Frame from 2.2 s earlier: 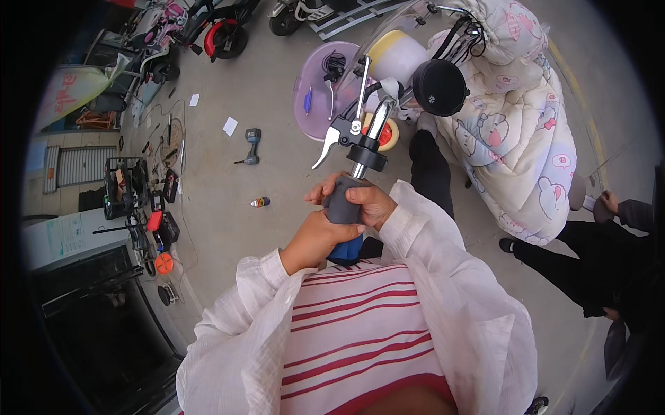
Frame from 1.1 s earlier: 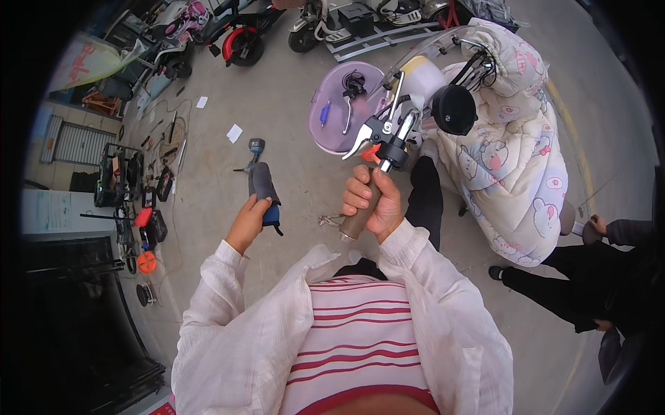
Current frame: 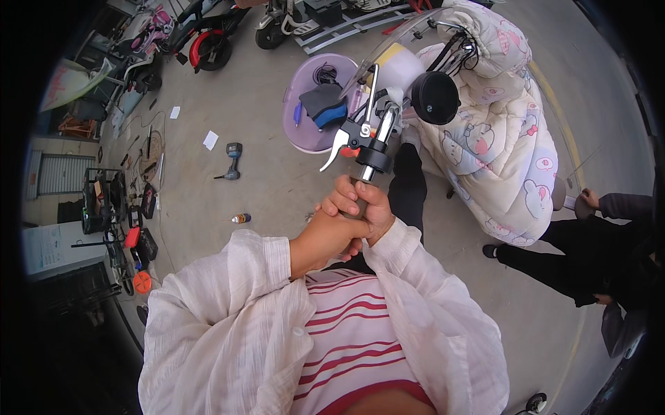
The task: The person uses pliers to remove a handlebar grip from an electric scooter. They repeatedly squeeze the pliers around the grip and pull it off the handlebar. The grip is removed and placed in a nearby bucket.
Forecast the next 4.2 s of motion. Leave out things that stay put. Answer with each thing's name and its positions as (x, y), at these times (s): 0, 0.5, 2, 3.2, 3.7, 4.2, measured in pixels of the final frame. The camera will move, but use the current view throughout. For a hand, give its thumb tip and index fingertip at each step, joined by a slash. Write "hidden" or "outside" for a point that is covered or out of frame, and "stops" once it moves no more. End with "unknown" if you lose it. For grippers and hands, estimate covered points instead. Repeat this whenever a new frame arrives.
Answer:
brown rubber handlebar grip: (355, 213) (358, 221) (352, 221) (369, 225) (371, 223) (358, 228)
left hand: (371, 228)/(360, 230) (373, 240)/(363, 244) (360, 241)/(352, 244) (379, 246)/(368, 250) (382, 235)/(374, 243) (371, 243)/(361, 249)
right hand: (363, 182)/(357, 198) (351, 185)/(357, 200) (349, 196)/(350, 206) (360, 185)/(369, 199) (363, 186)/(372, 195) (347, 194)/(352, 201)

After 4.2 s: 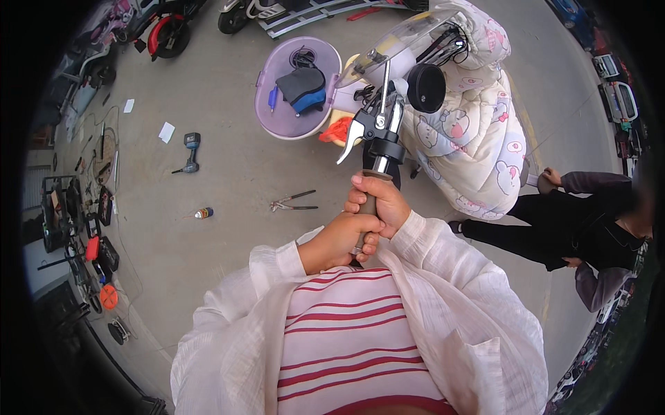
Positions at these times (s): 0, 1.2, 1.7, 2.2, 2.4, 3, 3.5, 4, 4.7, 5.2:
brown rubber handlebar grip: (367, 211) (364, 198) (366, 200) (368, 193) (366, 199) (382, 209) (386, 207) (374, 196) (371, 205) (383, 202)
left hand: (379, 224)/(370, 231) (336, 186)/(358, 199) (355, 192)/(370, 201) (384, 211)/(369, 208) (376, 217)/(367, 221) (396, 223)/(384, 231) (382, 216)/(379, 227) (394, 206)/(387, 210) (388, 224)/(373, 231) (382, 211)/(374, 226)
right hand: (357, 176)/(360, 183) (393, 184)/(375, 194) (387, 168)/(344, 177) (391, 176)/(375, 186) (380, 175)/(373, 187) (372, 171)/(380, 186) (377, 173)/(387, 187) (409, 177)/(374, 185) (369, 171)/(375, 190) (374, 171)/(381, 184)

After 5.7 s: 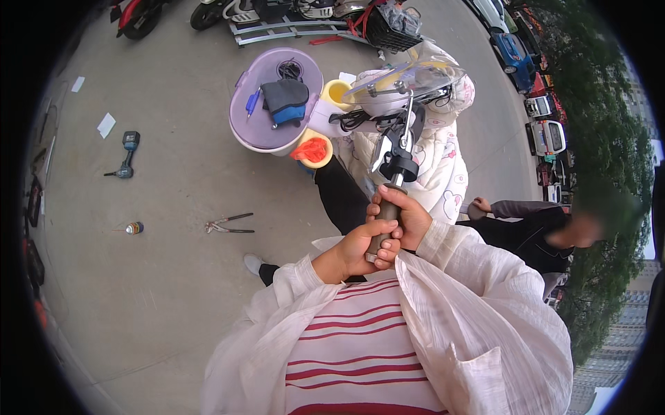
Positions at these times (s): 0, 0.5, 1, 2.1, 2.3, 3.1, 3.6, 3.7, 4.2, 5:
brown rubber handlebar grip: (386, 219) (372, 212) (378, 227) (383, 219) (375, 211) (378, 226) (381, 221) (384, 221) (381, 212) (381, 226)
left hand: (394, 223)/(393, 234) (385, 232)/(369, 227) (385, 245)/(373, 254) (393, 228)/(390, 236) (389, 228)/(373, 221) (391, 236)/(379, 238) (380, 220)/(379, 238) (383, 218)/(384, 237) (395, 232)/(384, 234) (393, 237)/(380, 248)
right hand: (382, 185)/(380, 200) (394, 203)/(384, 207) (381, 193)/(382, 211) (393, 184)/(379, 199) (404, 200)/(378, 202) (378, 190)/(381, 209) (377, 194)/(383, 209) (377, 194)/(383, 211) (408, 194)/(380, 199) (375, 192)/(378, 206)

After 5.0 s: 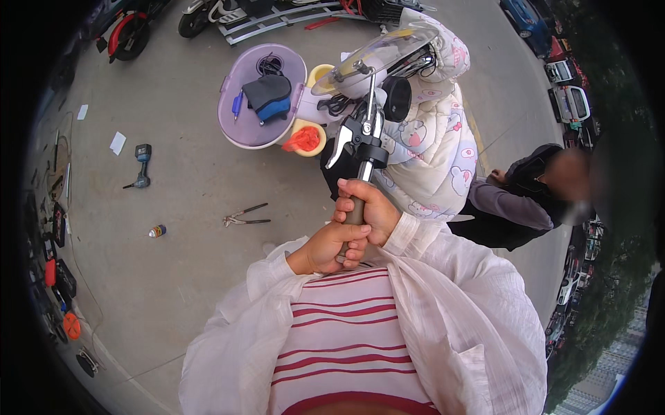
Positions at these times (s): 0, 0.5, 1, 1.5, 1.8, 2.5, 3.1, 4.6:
brown rubber handlebar grip: (353, 217) (355, 213) (347, 205) (345, 210) (352, 220) (355, 213) (339, 205) (335, 207)
left hand: (367, 227)/(354, 240) (354, 219)/(354, 234) (365, 222)/(357, 228) (356, 225)/(345, 239) (365, 227)/(352, 243) (354, 215)/(356, 233) (357, 223)/(344, 224) (351, 213)/(343, 218)
right hand: (343, 181)/(349, 196) (346, 183)/(353, 195) (374, 182)/(346, 192) (352, 184)/(346, 198) (346, 184)/(351, 201) (341, 186)/(351, 198) (365, 190)/(345, 202) (343, 169)/(333, 185)

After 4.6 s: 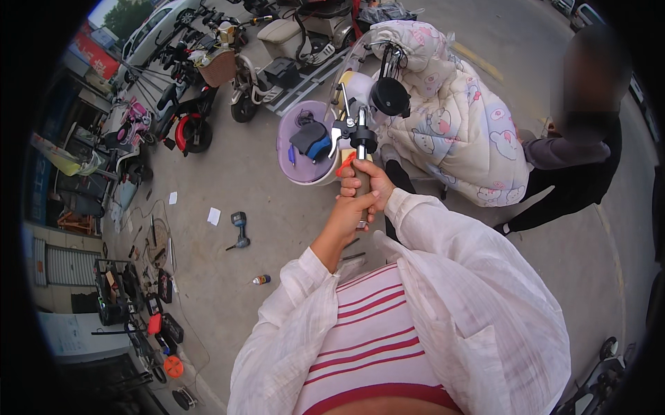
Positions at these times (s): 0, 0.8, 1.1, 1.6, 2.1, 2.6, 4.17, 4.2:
left hand: (376, 192)/(373, 200) (364, 192)/(359, 198) (362, 192)/(357, 191) (369, 192)/(363, 197) (372, 196)/(368, 203) (375, 195)/(369, 202) (355, 212)/(368, 211) (354, 211)/(367, 211)
right hand: (355, 160)/(354, 174) (344, 162)/(340, 176) (345, 160)/(344, 175) (347, 162)/(348, 176) stops

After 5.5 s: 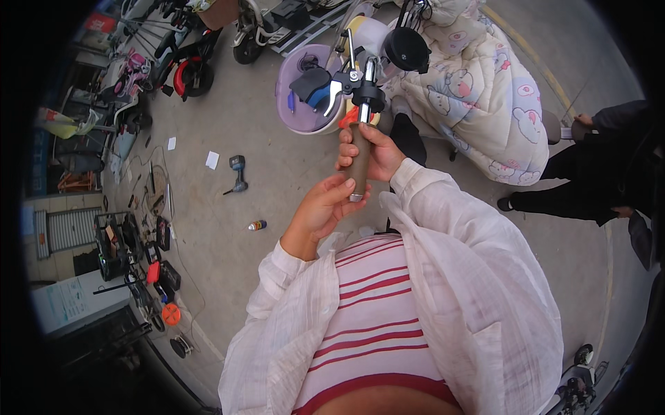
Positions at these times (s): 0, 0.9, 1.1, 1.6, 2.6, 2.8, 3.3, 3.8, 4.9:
brown rubber handlebar grip: (359, 161) (357, 158) (361, 162) (366, 166) (355, 165) (354, 157) (367, 170) stops
left hand: (350, 178)/(362, 178) (377, 167)/(367, 171) (378, 172)/(368, 180) (376, 171)/(369, 189) (365, 178)/(361, 192) (367, 181)/(362, 192) (381, 177)/(370, 191) (367, 170)/(371, 184) (389, 175)/(375, 190)
right hand: (364, 123)/(350, 140) (373, 131)/(362, 146) (360, 133)/(361, 149) (352, 138)/(358, 150) (365, 145)/(355, 157) (377, 137)/(359, 153) (354, 137)/(365, 150) (362, 141)/(370, 152) (356, 135)/(369, 149)

